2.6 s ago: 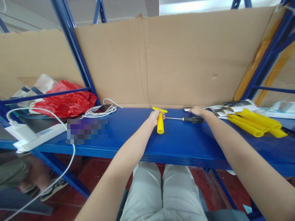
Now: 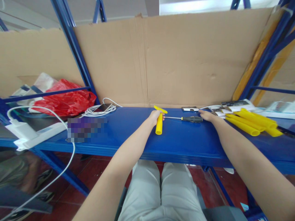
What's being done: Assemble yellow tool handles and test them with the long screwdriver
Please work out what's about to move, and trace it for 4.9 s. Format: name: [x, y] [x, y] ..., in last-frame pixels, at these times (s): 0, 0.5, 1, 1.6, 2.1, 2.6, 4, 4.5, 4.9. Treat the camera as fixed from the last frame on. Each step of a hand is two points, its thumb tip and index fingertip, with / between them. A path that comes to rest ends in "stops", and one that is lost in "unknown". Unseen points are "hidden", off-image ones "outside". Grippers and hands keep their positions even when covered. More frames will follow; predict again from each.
long black-handled screwdriver: [182, 118] [182, 118] [182, 118] [182, 118] [189, 111] [192, 104] [193, 105] [193, 107] [192, 108]
left hand: [162, 113]/[164, 111] [162, 113]/[164, 111] [162, 113]/[163, 111] [162, 114]/[159, 110] [161, 114]/[158, 110] [161, 113]/[158, 109] [160, 117]/[158, 107] stops

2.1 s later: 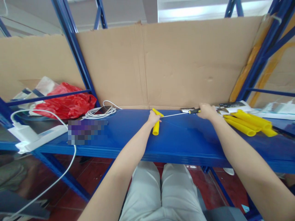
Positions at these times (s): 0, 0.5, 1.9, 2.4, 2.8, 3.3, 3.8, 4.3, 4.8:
long black-handled screwdriver: [188, 112] [191, 106] [192, 107] [191, 108] stops
right hand: [198, 113]/[196, 109] [198, 106]/[199, 104] [198, 107]/[203, 104] [201, 111]/[201, 110] [199, 113]/[199, 110] stops

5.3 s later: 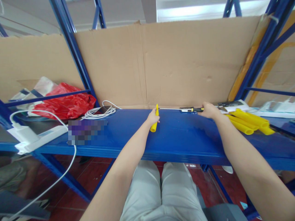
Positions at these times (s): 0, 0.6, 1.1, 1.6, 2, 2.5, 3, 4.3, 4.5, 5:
right hand: [198, 112]/[198, 108] [198, 115]/[201, 111] [198, 115]/[200, 111] [198, 115]/[199, 112] [198, 116]/[198, 115] [199, 116]/[197, 116] [199, 116]/[198, 116] [197, 118]/[198, 117] stops

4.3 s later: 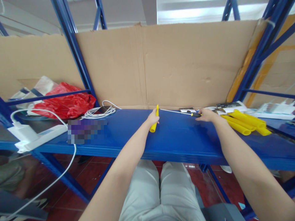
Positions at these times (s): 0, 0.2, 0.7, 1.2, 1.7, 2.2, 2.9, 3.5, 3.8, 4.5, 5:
yellow T-shaped scraper handle: [155, 119] [155, 119] [156, 119] [156, 119] [156, 119] [155, 119] [166, 119] [168, 121] [168, 121] [164, 120] [171, 118]
long black-handled screwdriver: [190, 114] [190, 114] [190, 114] [190, 114] [190, 115] [192, 115] [176, 121] stops
left hand: [159, 118]/[158, 108] [157, 118]/[157, 109] [158, 118]/[158, 109] [159, 117]/[158, 108] [160, 117]/[158, 108] [159, 118]/[157, 108] [168, 119]/[173, 107] [170, 121]/[176, 109] [170, 121]/[176, 109] [169, 120]/[169, 108] [176, 115]/[176, 108]
right hand: [196, 118]/[197, 117] [196, 118]/[196, 116] [195, 119]/[197, 117] [196, 118]/[197, 118] [197, 118]/[197, 118] [199, 118]/[199, 117] [177, 119]/[177, 118] [174, 110]/[178, 111] [174, 112]/[178, 113] [198, 115]/[197, 117] [198, 115]/[196, 116]

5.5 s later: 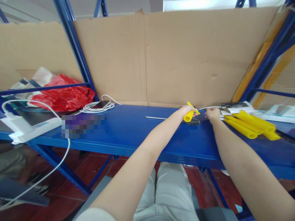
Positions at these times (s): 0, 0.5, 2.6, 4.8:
yellow T-shaped scraper handle: [190, 113] [190, 110] [160, 118] [169, 116]
left hand: [195, 111]/[196, 108] [195, 106]/[196, 106] [165, 118]/[165, 105] [165, 119]/[177, 115]
right hand: [207, 110]/[203, 112] [204, 112]/[202, 112] [201, 112]/[197, 109] [197, 112]/[196, 112]

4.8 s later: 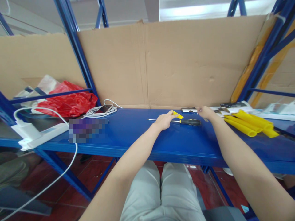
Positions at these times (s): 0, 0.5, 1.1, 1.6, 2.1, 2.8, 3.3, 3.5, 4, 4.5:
small yellow clamp plate: hidden hidden hidden hidden hidden [181, 114] [183, 107] [189, 112] [186, 117] [186, 117]

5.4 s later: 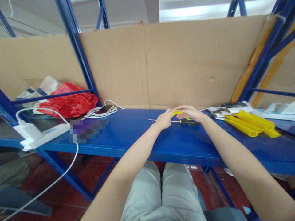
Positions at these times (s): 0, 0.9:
yellow T-shaped scraper handle: [171, 115] [174, 109]
left hand: [168, 119]/[177, 110] [177, 112]/[180, 111]
right hand: [176, 110]/[174, 109] [188, 106]/[185, 108]

